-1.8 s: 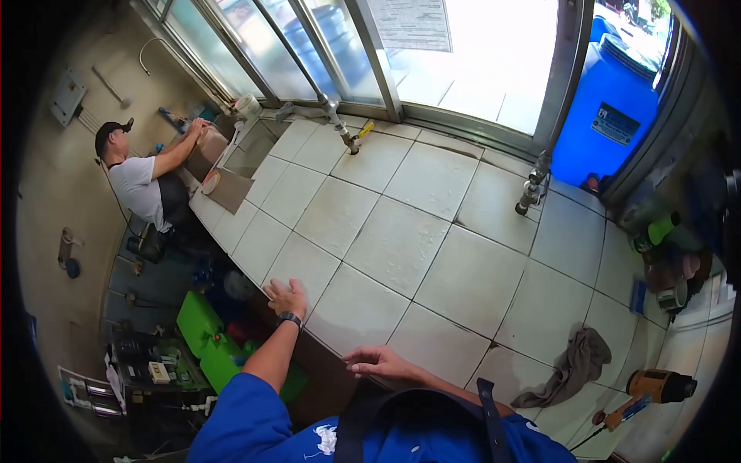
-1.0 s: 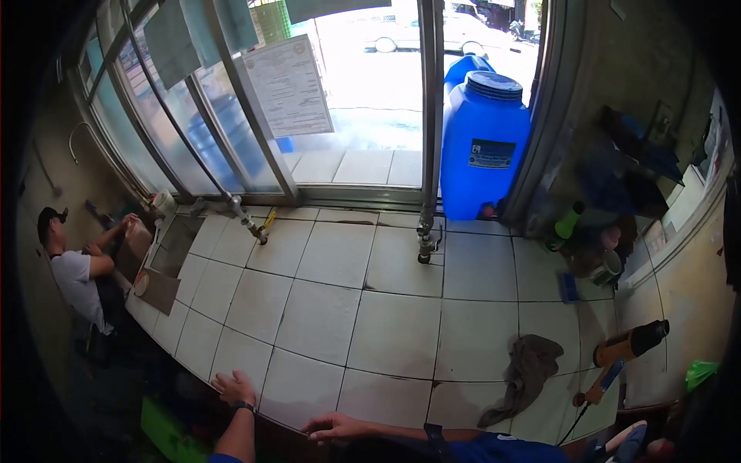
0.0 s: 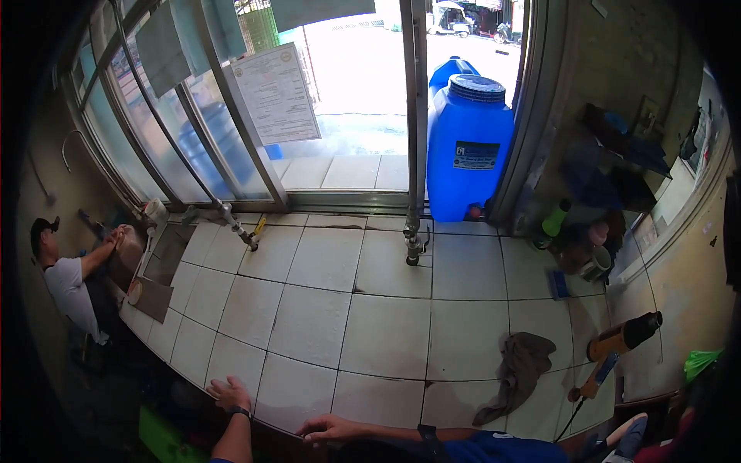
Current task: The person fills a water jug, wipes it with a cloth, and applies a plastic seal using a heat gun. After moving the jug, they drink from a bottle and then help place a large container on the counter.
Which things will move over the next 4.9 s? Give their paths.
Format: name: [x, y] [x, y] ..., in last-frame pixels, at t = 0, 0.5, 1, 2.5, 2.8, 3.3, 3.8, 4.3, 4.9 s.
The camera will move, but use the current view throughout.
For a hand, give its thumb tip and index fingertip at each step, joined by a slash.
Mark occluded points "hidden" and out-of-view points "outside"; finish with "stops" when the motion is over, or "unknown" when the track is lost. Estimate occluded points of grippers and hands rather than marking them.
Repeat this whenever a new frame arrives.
green plastic bottle: [551, 226] [551, 226] [551, 226] [537, 230] [384, 365] [366, 426] [365, 410] [305, 159] outside
black bottle cap: [565, 204] [565, 204] [565, 204] [552, 211] [428, 344] [419, 418] [415, 386] hidden hidden
left hand: [228, 377]/[210, 381] [229, 377]/[211, 381] [226, 371]/[214, 380] [236, 375]/[214, 373] [386, 394]/[357, 359] [356, 456]/[382, 442] [369, 440]/[379, 422] [353, 211]/[319, 168] unknown
right hand: [306, 438]/[297, 435] [307, 437]/[297, 435] [311, 437]/[301, 433] [545, 215]/[557, 214] [419, 352]/[437, 343] [430, 428]/[423, 421] [423, 398]/[412, 386] [435, 250]/[433, 258] [424, 242]/[421, 239]

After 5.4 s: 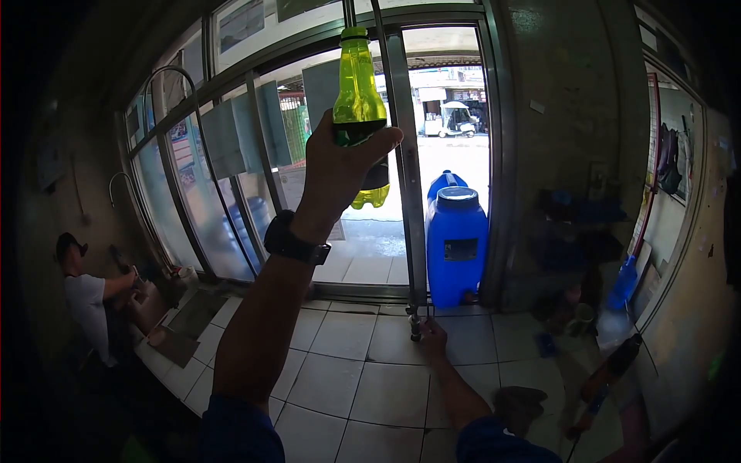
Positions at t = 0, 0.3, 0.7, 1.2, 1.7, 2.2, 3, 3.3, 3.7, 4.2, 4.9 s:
green plastic bottle: [360, 122] [359, 122] [360, 121] [361, 122] hidden hidden [364, 125] [364, 126] [372, 252] [402, 392] [375, 440]
right hand: [420, 325]/[427, 316] [416, 335]/[433, 313] [415, 335]/[429, 313] [416, 336]/[430, 312] [417, 337]/[430, 313] [416, 336]/[430, 312] [420, 334]/[431, 311] [418, 334]/[432, 312] [428, 370]/[436, 357] [430, 409]/[429, 401] [427, 409]/[426, 401]

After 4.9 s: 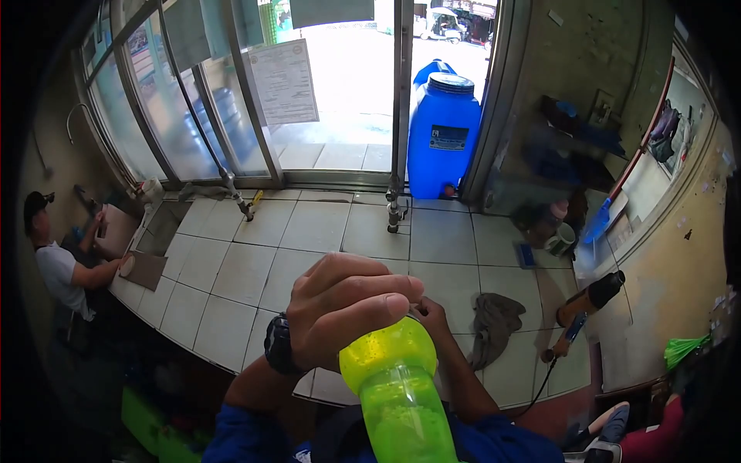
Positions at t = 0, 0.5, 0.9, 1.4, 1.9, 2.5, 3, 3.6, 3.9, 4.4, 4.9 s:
green plastic bottle: [390, 365] [380, 342] [371, 335] [366, 329] [360, 331] [363, 339] [357, 355] [344, 351] [306, 344] [235, 360] [216, 370]
left hand: [424, 347]/[409, 294] [399, 286]/[411, 273] [395, 287]/[395, 258] [395, 284]/[382, 250] [372, 252]/[392, 218] [376, 246]/[410, 222] [374, 253]/[402, 240] [361, 242]/[386, 229] [323, 237]/[300, 224] [244, 256]/[163, 275] [226, 270]/[142, 293]
right hand: [408, 310]/[406, 301] [411, 310]/[409, 300] [407, 301]/[405, 292] [417, 329]/[416, 319] [410, 311]/[409, 302] [409, 311]/[409, 302] [410, 311]/[409, 302] [406, 315]/[411, 312] [403, 315]/[410, 313] [408, 315]/[409, 302] [410, 317]/[411, 300]

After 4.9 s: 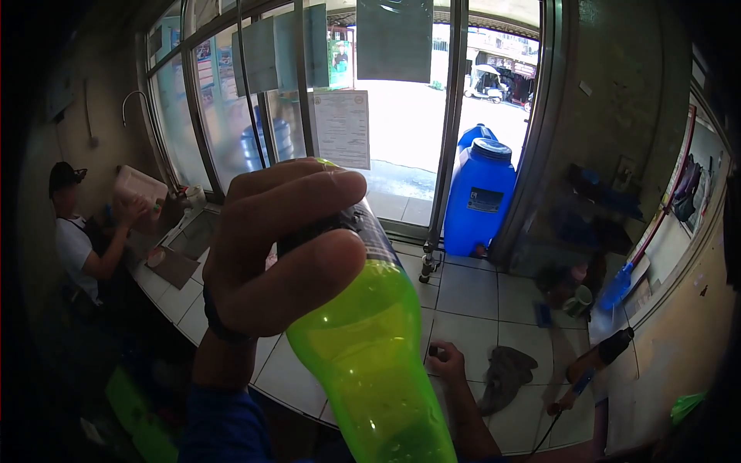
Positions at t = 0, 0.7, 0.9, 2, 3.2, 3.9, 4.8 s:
green plastic bottle: [354, 313] [374, 369] [382, 394] [385, 412] [386, 413] [396, 384] [540, 263]
black bottle cap: [435, 351] [439, 356] [434, 365] [425, 391] [427, 404] [436, 368] [552, 245]
left hand: [358, 260]/[366, 246] [400, 385]/[388, 339] [396, 406]/[389, 373] [387, 424]/[394, 399] [382, 421]/[390, 404] [410, 399]/[407, 373] [336, 375]/[330, 362]
right hand: [429, 359]/[432, 344] [436, 362]/[441, 344] [435, 371]/[435, 350] [425, 390]/[419, 374] [414, 397]/[432, 393] [424, 368]/[434, 361] [493, 308]/[501, 299]

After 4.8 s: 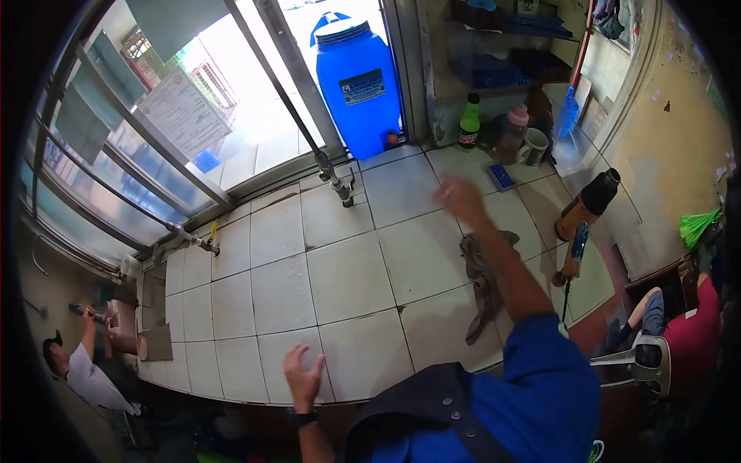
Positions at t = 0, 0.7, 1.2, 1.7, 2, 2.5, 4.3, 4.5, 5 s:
left hand: [318, 358]/[304, 349] [247, 359]/[233, 369] stops
right hand: [434, 200]/[438, 186] [334, 401]/[326, 405] stops

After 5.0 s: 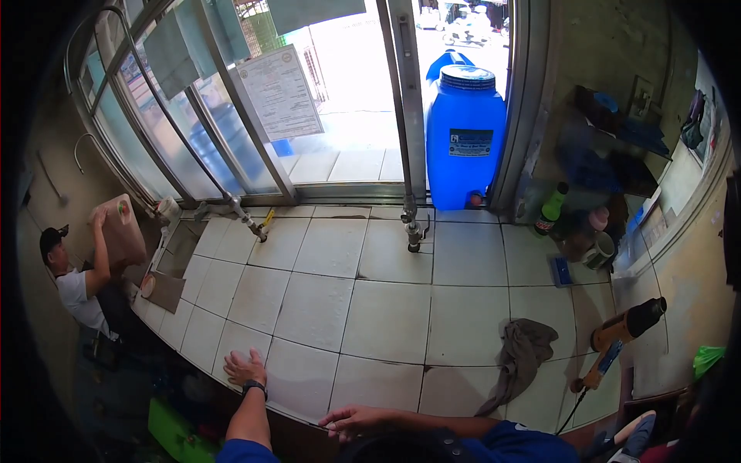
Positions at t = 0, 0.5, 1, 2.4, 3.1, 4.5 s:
large pink water jug: [120, 233] [120, 233] [120, 233] [120, 233] [120, 233] [117, 258]
left hand: [252, 352]/[232, 353] [251, 352]/[232, 354] [252, 352]/[232, 353] [252, 352]/[231, 353] [252, 352]/[232, 354] [112, 223]/[114, 218]

